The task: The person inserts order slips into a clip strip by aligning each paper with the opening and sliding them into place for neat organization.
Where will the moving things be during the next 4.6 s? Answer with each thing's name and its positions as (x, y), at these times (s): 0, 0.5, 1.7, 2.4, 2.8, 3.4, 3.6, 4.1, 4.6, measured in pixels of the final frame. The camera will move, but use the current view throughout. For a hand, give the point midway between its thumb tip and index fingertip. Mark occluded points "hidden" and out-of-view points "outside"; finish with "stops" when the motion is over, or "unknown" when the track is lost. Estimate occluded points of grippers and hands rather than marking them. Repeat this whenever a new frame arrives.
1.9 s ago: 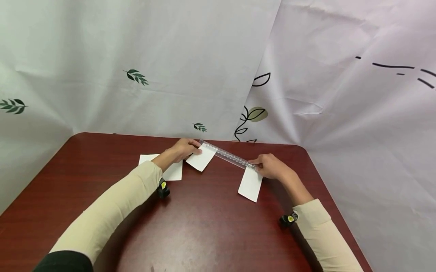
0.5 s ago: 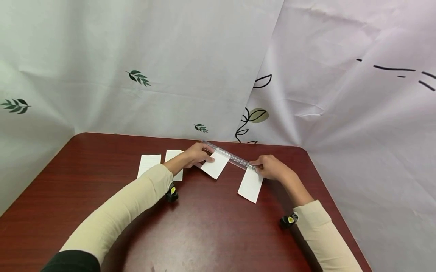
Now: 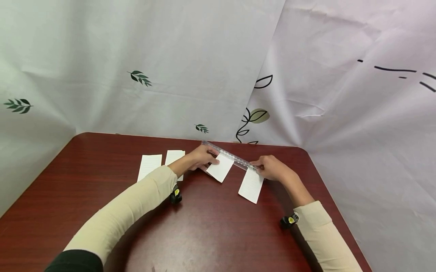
white paper order slip: (221, 167) (227, 171) (233, 174) stops
left hand: (216, 160) (222, 163) (228, 167) stops

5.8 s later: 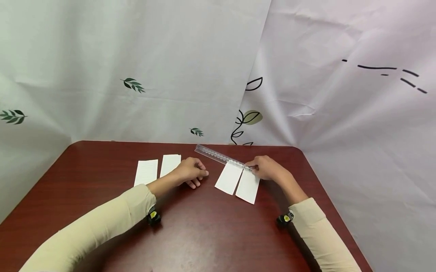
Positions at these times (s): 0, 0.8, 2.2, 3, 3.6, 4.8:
white paper order slip: (146, 175) (146, 175) (146, 175) (141, 175) (138, 171) (147, 157)
left hand: (203, 174) (187, 172) (150, 173) (136, 173) (134, 167) (140, 151)

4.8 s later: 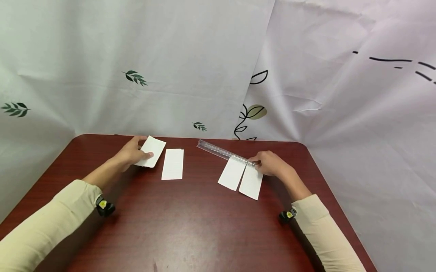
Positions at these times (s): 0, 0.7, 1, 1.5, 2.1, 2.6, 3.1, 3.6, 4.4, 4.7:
white paper order slip: (150, 152) (164, 154) (171, 156) (182, 157) (193, 157) (198, 156) (200, 155) (201, 154) (209, 159) (211, 161)
left hand: (143, 146) (158, 148) (166, 150) (177, 152) (188, 152) (193, 152) (196, 152) (198, 152) (204, 155) (207, 156)

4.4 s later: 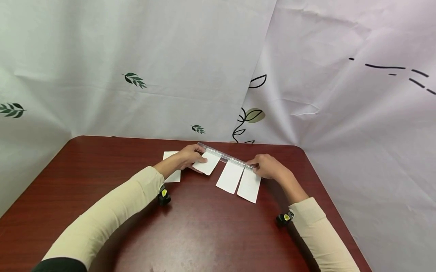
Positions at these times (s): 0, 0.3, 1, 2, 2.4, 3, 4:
white paper order slip: (207, 162) (210, 163) (213, 166) stops
left hand: (203, 158) (205, 159) (209, 161) (209, 161) (206, 161) (193, 166) (167, 162)

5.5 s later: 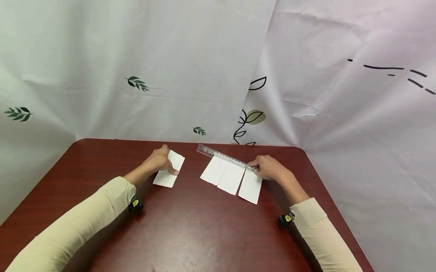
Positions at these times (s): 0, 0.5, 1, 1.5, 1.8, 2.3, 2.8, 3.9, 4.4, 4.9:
white paper order slip: (169, 168) (172, 166) (179, 167) (184, 162) (189, 160) (192, 160) (195, 159) (198, 162) stops
left hand: (168, 164) (174, 155) (177, 154) (180, 154) (184, 154) (187, 154) (191, 153) stops

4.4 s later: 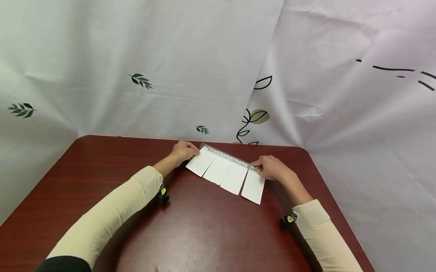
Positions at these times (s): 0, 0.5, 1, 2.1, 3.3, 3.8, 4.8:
clear plastic clip strip: (230, 158) (230, 157) (230, 158) (232, 159) (219, 153) (206, 150) (198, 150)
white paper order slip: (253, 186) (253, 186) (254, 186) (255, 187) (249, 174) (235, 167) (227, 166)
white paper order slip: (234, 178) (234, 178) (235, 178) (235, 179) (228, 171) (215, 167) (208, 166)
white paper order slip: (217, 169) (217, 169) (217, 170) (217, 171) (210, 167) (197, 165) (188, 164)
white paper order slip: (201, 162) (201, 163) (201, 163) (200, 165) (192, 164) (178, 164) (169, 164)
left hand: (194, 153) (194, 152) (198, 144) (200, 146) (188, 145) (171, 145) (162, 147)
right hand: (254, 168) (255, 168) (253, 168) (255, 168) (247, 157) (233, 152) (222, 150)

